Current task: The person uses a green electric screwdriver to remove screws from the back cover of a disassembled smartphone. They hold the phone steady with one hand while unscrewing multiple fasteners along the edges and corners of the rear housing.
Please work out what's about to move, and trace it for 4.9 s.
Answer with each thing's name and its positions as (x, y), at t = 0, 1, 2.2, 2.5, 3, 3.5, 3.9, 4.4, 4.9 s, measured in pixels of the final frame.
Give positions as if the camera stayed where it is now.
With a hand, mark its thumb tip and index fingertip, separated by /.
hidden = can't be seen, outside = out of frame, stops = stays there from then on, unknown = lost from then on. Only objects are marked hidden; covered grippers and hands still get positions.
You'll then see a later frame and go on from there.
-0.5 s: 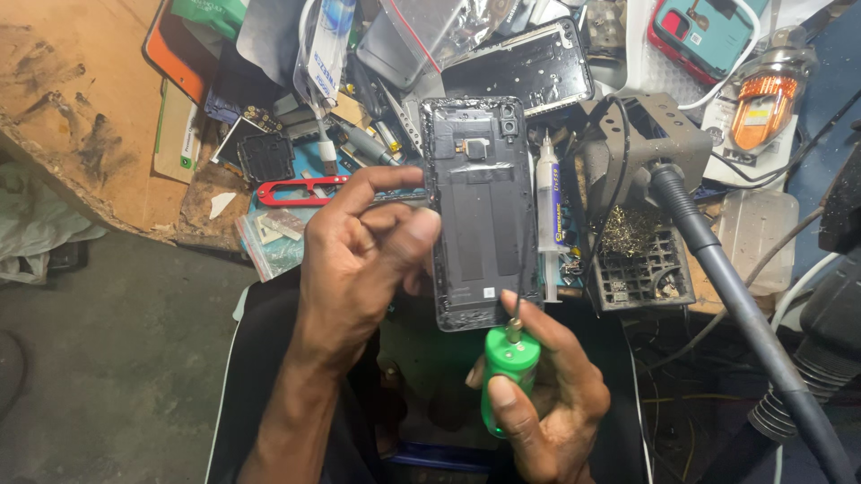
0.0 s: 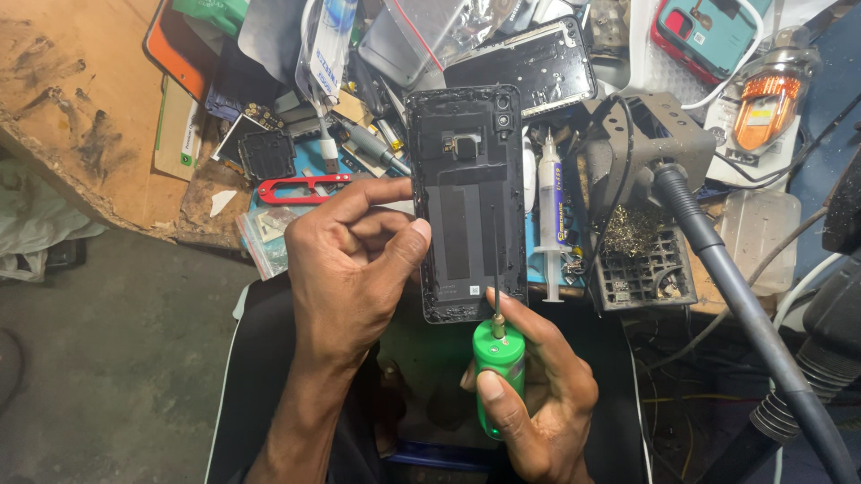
black phone back cover: (468, 206) (487, 244) (447, 223) (440, 224) (442, 224) stops
green electric screwdriver: (499, 372) (493, 378) (483, 381) (492, 381) (487, 383) stops
left hand: (423, 226)/(416, 187) (438, 223)/(474, 193) (370, 186)/(430, 170) (367, 187)/(424, 169) (368, 187)/(427, 171) (375, 189)/(435, 176) (373, 190)/(435, 179) (372, 188)/(432, 169) (369, 188)/(430, 159)
right hand: (484, 373)/(499, 295) (486, 361)/(486, 284) (485, 346)/(477, 292) (496, 341)/(490, 285) (482, 345)/(478, 296) (482, 344)/(483, 293) (473, 351)/(478, 295) stops

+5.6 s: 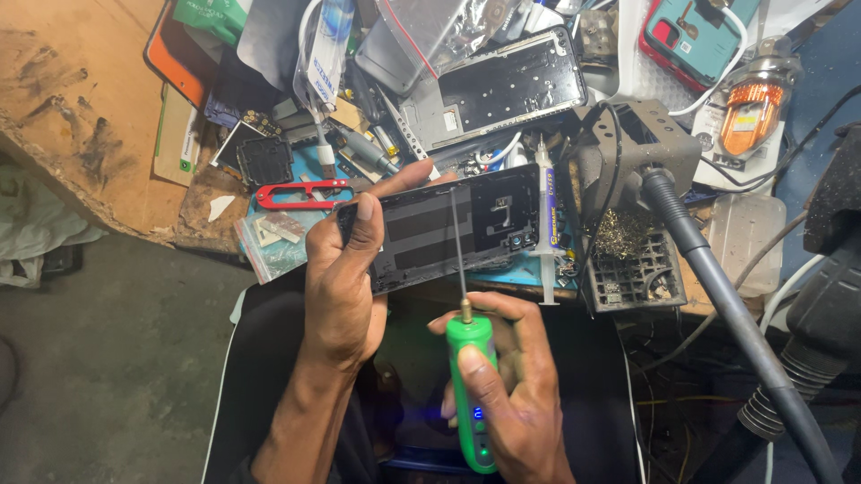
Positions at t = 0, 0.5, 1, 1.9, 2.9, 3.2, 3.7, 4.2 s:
green electric screwdriver: (475, 390) (469, 393) (466, 394) (455, 399) (456, 399) (463, 395) (463, 394) (469, 391)
right hand: (463, 353)/(473, 299) (456, 355)/(466, 302) (450, 355)/(462, 300) (432, 363)/(446, 308) (434, 362)/(453, 307) (446, 356)/(468, 302) (444, 357)/(464, 303) (453, 354)/(475, 313)

